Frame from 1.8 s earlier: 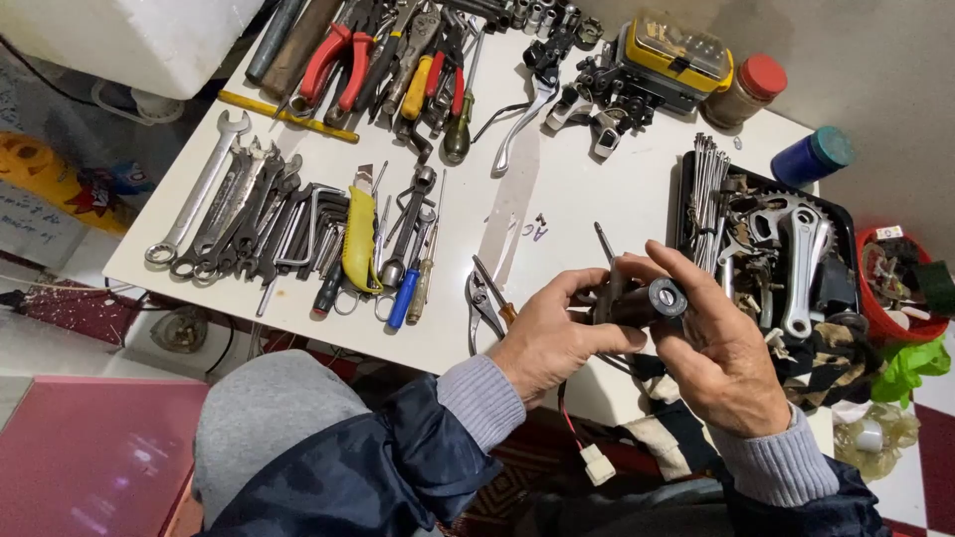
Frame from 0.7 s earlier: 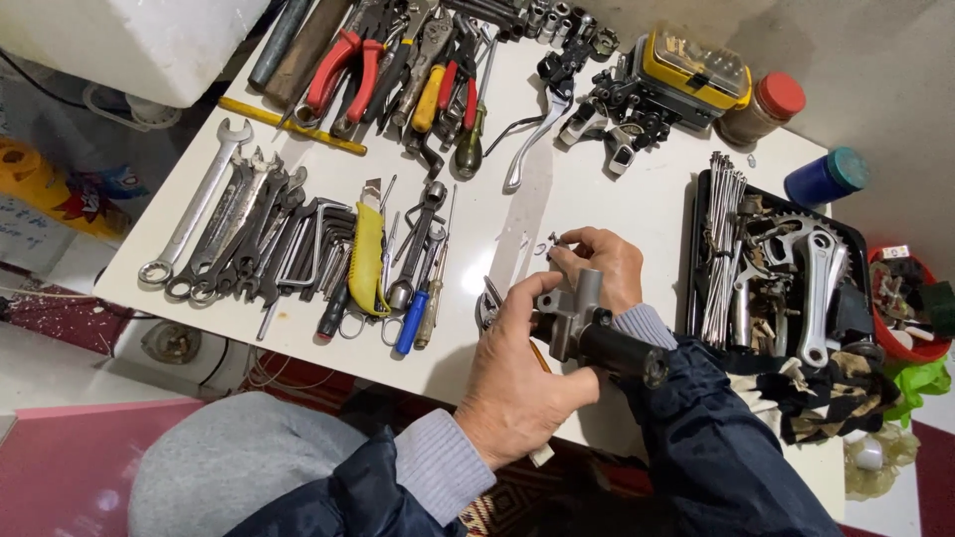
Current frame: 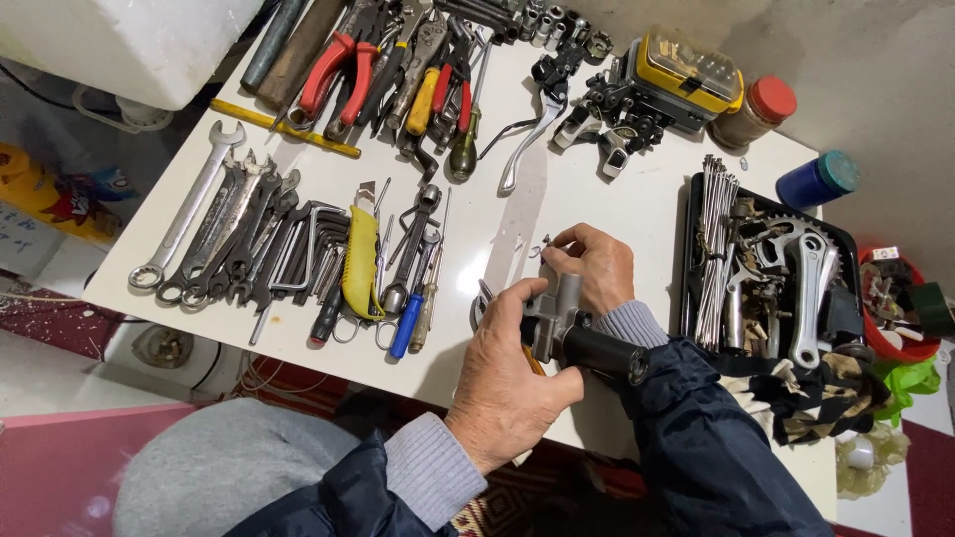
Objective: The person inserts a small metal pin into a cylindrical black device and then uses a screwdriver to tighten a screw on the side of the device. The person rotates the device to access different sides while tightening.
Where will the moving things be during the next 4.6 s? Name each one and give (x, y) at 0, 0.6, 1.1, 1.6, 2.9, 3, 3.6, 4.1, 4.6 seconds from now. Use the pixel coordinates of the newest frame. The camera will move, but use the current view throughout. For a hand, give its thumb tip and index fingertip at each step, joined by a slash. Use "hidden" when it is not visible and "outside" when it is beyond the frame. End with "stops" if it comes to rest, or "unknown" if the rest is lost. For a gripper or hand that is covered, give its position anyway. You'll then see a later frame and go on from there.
black cylindrical ignition lock with wires: (576, 334) (572, 333) (580, 344) (574, 349) (585, 352) (584, 352) (582, 352) (553, 320) (549, 305)
small metal screw: (546, 240) (553, 253) (585, 317) (580, 326) (593, 332) (592, 332) (589, 330) hidden hidden
left hand: (571, 373)/(543, 288) (566, 366)/(532, 282) (572, 374)/(546, 285) (560, 384)/(543, 288) (567, 384)/(557, 293) (566, 385)/(558, 293) (569, 380)/(553, 296) (565, 364)/(517, 281) (561, 343)/(555, 275)
right hand: (548, 250)/(553, 250) (562, 250)/(563, 254) (599, 322)/(597, 325) (582, 337)/(587, 331) (596, 334)/(598, 328) (595, 335)/(597, 329) (597, 326)/(601, 340) (573, 257)/(580, 244) (525, 225)/(532, 220)

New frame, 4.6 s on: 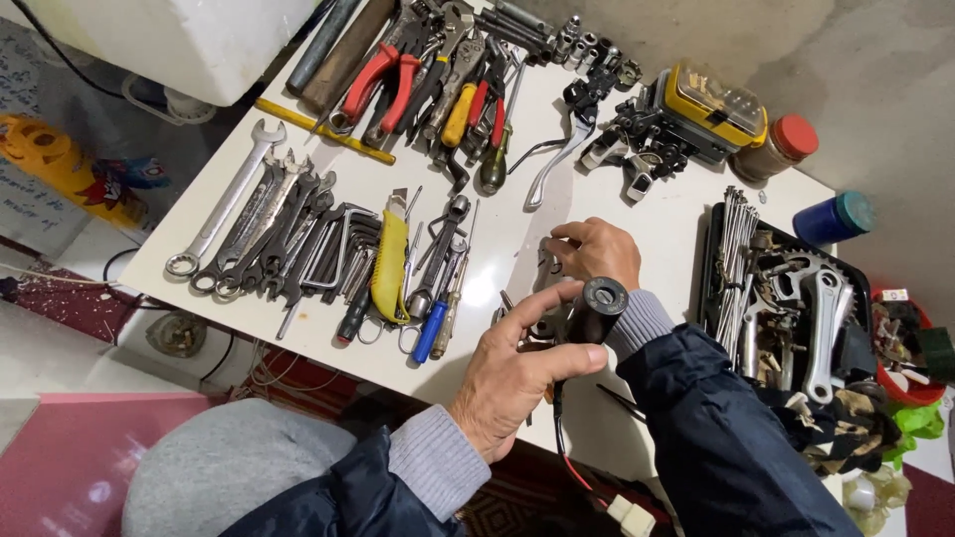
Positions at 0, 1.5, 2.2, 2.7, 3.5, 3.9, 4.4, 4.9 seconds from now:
black cylindrical ignition lock with wires: (585, 319) (606, 307) (618, 311) (619, 310) (624, 317) (627, 318) (630, 314) (634, 311)
small metal screw: hidden (649, 312) (633, 341) (637, 338) (639, 348) (635, 347) hidden hidden
left hand: (598, 357)/(589, 291) (599, 336)/(585, 274) (611, 347)/(596, 276) (609, 346)/(592, 276) (612, 351)/(602, 279) (614, 352)/(604, 281) (637, 351)/(616, 284) (652, 346)/(629, 290)
right hand: (549, 241)/(555, 237) (661, 317)/(659, 294) (642, 346)/(635, 338) (645, 340)/(649, 327) (646, 350)/(672, 321) (648, 350)/(672, 320) (665, 387)/(658, 371) (691, 389)/(695, 375)

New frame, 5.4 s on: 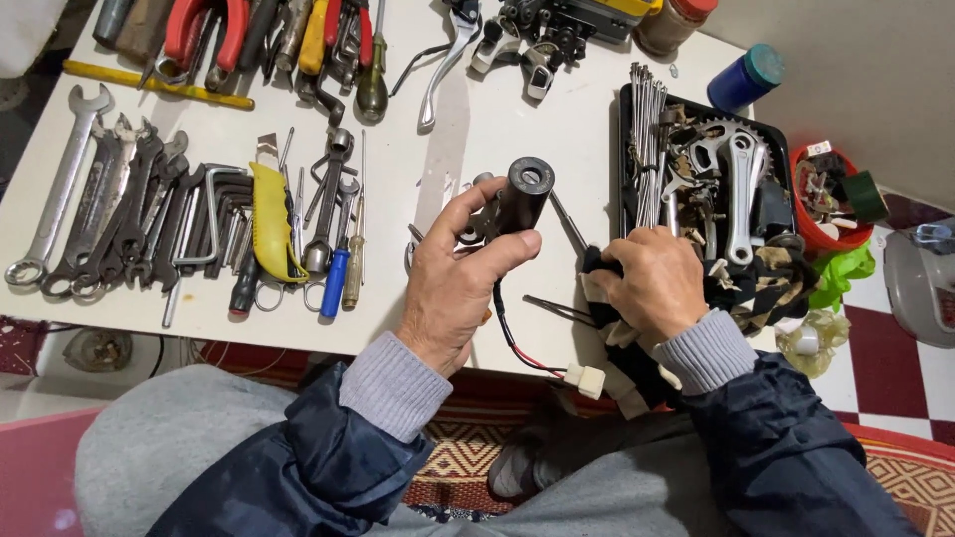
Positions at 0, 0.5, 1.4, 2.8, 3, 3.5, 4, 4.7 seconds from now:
black cylindrical ignition lock with wires: (515, 204) (521, 207) (570, 250) (572, 248) (575, 252) (584, 264) (588, 269) (590, 271)
long wooden-handled screwdriver: (583, 249) (583, 249) (580, 271) (735, 165) (772, 243) (919, 324) (872, 308) (856, 309)
black and cream striped cloth: (630, 346) (629, 357) (624, 358) (645, 359) stops
left hand: (531, 239)/(511, 186) (536, 241)/(514, 190) (582, 293)/(558, 200) (590, 286)/(535, 181) (588, 289)/(535, 183) (587, 297)/(547, 189) (585, 305)/(555, 193) (583, 305)/(558, 194)
right hand: (592, 274)/(609, 254) (577, 300)/(572, 298) (582, 274)/(619, 291) (726, 178)/(719, 183) (782, 275)/(769, 263) outside (942, 379)/(929, 278) (915, 371)/(905, 279)

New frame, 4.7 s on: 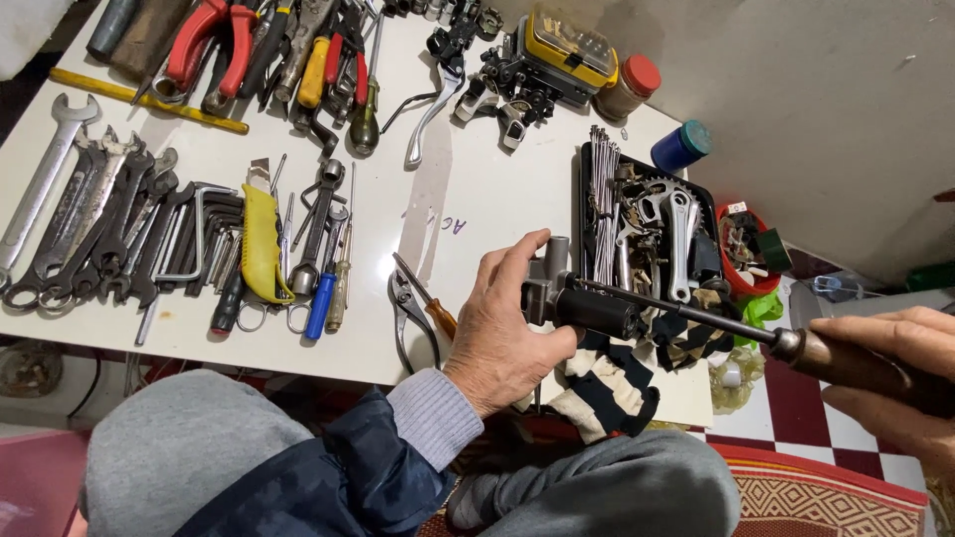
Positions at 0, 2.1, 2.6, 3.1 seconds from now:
long wooden-handled screwdriver: (782, 342) (769, 313) (760, 311) (750, 308)
right hand: (824, 393)/(814, 319) (896, 332)/(922, 284) unknown

